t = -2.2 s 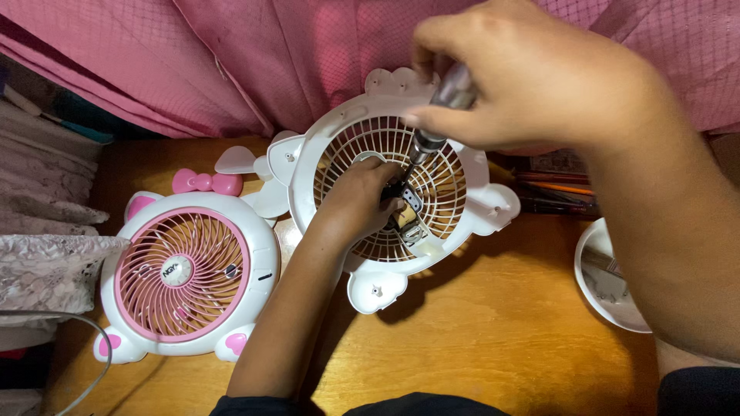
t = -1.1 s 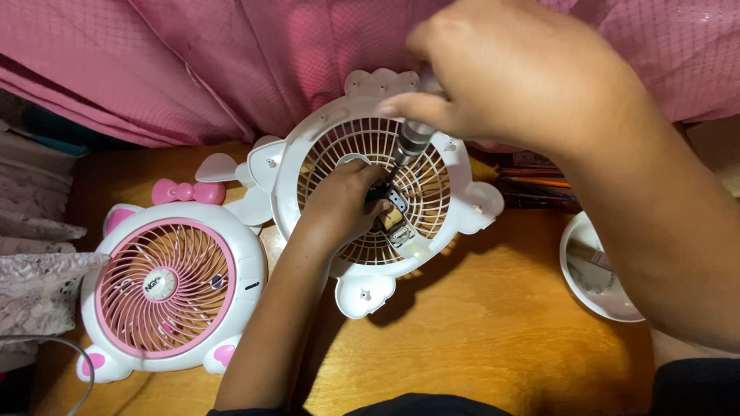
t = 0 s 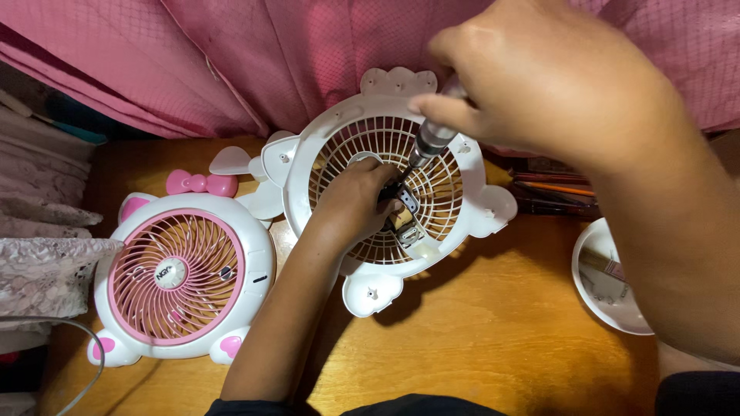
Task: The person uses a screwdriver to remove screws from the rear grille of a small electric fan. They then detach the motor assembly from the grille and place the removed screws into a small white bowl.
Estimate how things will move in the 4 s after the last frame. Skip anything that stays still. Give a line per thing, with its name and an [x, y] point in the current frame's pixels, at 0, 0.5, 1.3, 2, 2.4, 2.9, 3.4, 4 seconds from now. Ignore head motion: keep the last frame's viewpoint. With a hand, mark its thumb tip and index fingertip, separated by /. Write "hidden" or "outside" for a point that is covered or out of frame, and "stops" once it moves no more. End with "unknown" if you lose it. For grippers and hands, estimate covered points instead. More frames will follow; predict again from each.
silver metal screwdriver: [437, 127] [440, 131] [428, 106] [438, 112] [434, 114] [438, 106] [437, 105] [451, 163]
right hand: [433, 111]/[455, 74] [431, 110]/[456, 82] [402, 127]/[420, 71] [420, 116]/[426, 64] [404, 100]/[438, 54] [404, 93]/[435, 41] [403, 141]/[419, 101] [408, 177]/[428, 160]

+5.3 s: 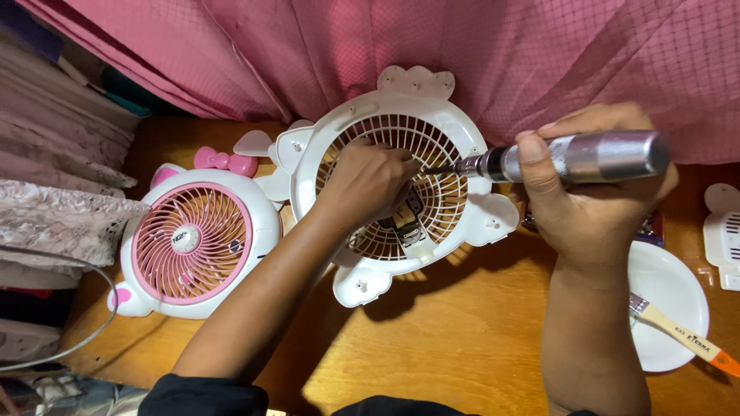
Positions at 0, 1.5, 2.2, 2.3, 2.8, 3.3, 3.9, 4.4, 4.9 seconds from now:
silver metal screwdriver: [561, 159] [656, 172] outside outside outside outside [491, 154] [382, 127] [375, 123]
left hand: [398, 182]/[405, 171] [441, 189]/[444, 179] [607, 281]/[637, 273] [614, 284]/[639, 274] [632, 285]/[647, 272] [527, 301]/[552, 274] [359, 196]/[361, 186] [343, 197]/[358, 187] [346, 206]/[368, 195]
right hand: [525, 135]/[552, 146] [676, 141]/[690, 151] outside outside outside outside [449, 149]/[480, 145] [333, 128]/[379, 129] [327, 131]/[364, 126]

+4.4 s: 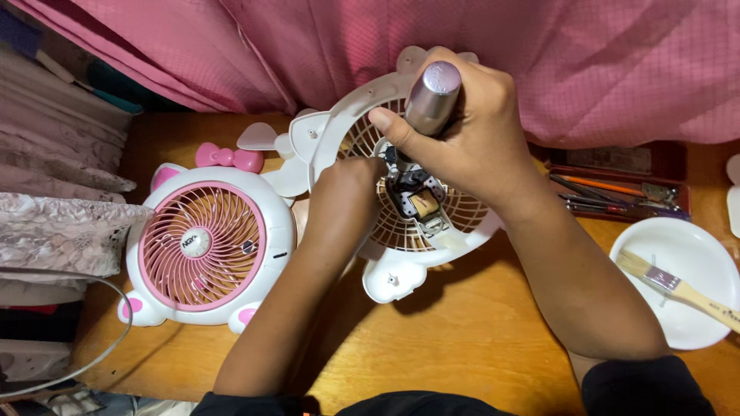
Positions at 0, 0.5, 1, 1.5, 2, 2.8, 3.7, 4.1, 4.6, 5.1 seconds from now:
silver metal screwdriver: [427, 112] [420, 108] [404, 117] [385, 109] [394, 109] [403, 138] [398, 135] [417, 133] [380, 116] [371, 132]
left hand: [365, 187]/[380, 176] [366, 197]/[389, 185] [374, 199]/[392, 188] [381, 170]/[387, 133] [395, 164]/[387, 121] [319, 160]/[318, 125] [315, 163]/[316, 123] [315, 160]/[317, 122] [313, 159]/[317, 120] [316, 148]/[313, 124]
right hand: [373, 115]/[422, 114] [366, 118]/[405, 112] [355, 139]/[394, 118] [343, 124]/[382, 79] [362, 128]/[380, 98] [343, 109]/[381, 151] [361, 161]/[396, 138] [395, 136]/[446, 88] [323, 93]/[344, 53] [320, 160]/[349, 115]

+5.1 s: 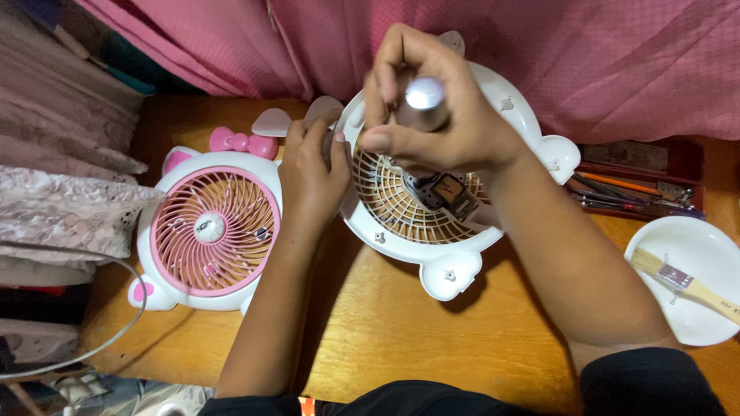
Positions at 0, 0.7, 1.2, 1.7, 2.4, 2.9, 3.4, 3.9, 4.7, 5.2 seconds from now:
silver metal screwdriver: [422, 116] [432, 81] [471, 116] [445, 127] [441, 105] [444, 104] [452, 99] [429, 94] [434, 91] [452, 114]
left hand: [338, 134]/[335, 109] [333, 149]/[316, 133] [332, 139]/[316, 127] [329, 139]/[315, 129] [429, 153]/[428, 110] [438, 159]/[437, 137] [428, 163]/[431, 113] [425, 161]/[422, 112] [422, 143]/[425, 100] [436, 157]/[441, 124]
right hand: [368, 144]/[397, 98] [434, 74]/[405, 50] [407, 122]/[426, 123] [396, 160]/[416, 99] [434, 138]/[432, 90] [443, 131]/[432, 55] [455, 131]/[466, 36] [408, 120]/[429, 64] [418, 114]/[439, 40] [425, 141]/[461, 61]

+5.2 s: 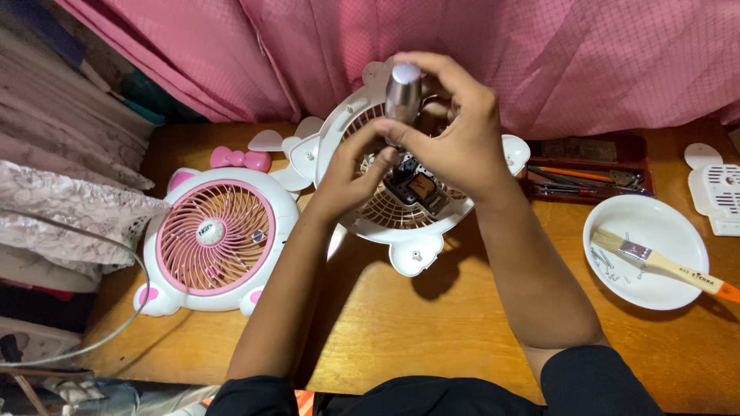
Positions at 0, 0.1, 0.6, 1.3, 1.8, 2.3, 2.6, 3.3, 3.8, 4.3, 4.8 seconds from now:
silver metal screwdriver: [401, 110] [400, 105] [393, 99] [401, 93] [398, 89] [394, 90] [381, 100] [396, 98] [414, 102] [415, 108] [415, 101]
left hand: [398, 151]/[400, 124] [395, 145]/[398, 114] [394, 147]/[395, 115] [404, 146]/[390, 108] [394, 149]/[390, 112] [397, 150]/[391, 123] [398, 155]/[390, 123] [399, 158]/[395, 120] [401, 164]/[394, 135] stops
right hand: [376, 127]/[395, 63] [383, 122]/[394, 59] [378, 122]/[400, 51] [378, 115]/[386, 56] [386, 113]/[399, 49] [385, 111]/[396, 46] [374, 127]/[391, 91] [373, 123]/[392, 70] [377, 130]/[397, 71] [377, 130]/[398, 90] [384, 118]/[391, 66]

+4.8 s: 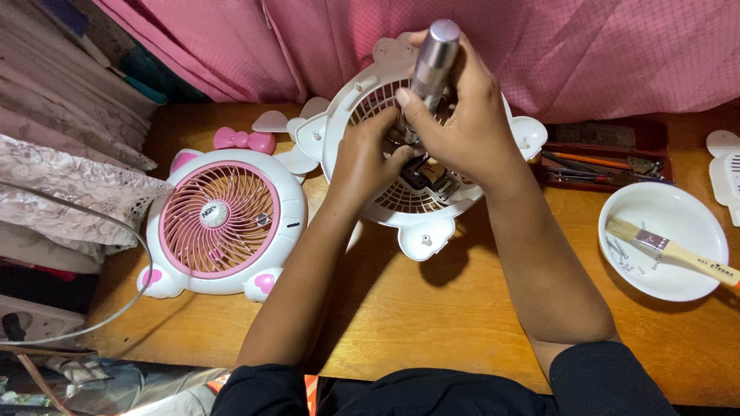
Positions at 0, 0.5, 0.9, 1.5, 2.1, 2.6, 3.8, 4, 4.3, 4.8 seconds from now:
silver metal screwdriver: [429, 81] [432, 78] [433, 87] [431, 85] [421, 90] [419, 91] [521, 65] [521, 65] [525, 65] [548, 77]
black motor bracket: [413, 162] [413, 162] [413, 162] [411, 153] [408, 152] [408, 153] [415, 149] [403, 143] [401, 131] [419, 144]
left hand: [411, 155]/[401, 122] [417, 147]/[412, 119] [411, 175]/[403, 153] [414, 171]/[397, 154] [416, 168]/[406, 148] [419, 167]/[410, 146] [412, 163]/[398, 154] [407, 158]/[395, 148] [394, 136]/[391, 135] [402, 157]/[400, 122]
right hand: [397, 97]/[407, 41] [418, 95]/[428, 37] [394, 99]/[417, 69] [392, 99]/[417, 72] [381, 114]/[407, 73] [380, 112]/[403, 70] [521, 28]/[568, 14] [517, 28]/[565, 13] [525, 28]/[574, 10] [548, 45]/[593, 14]

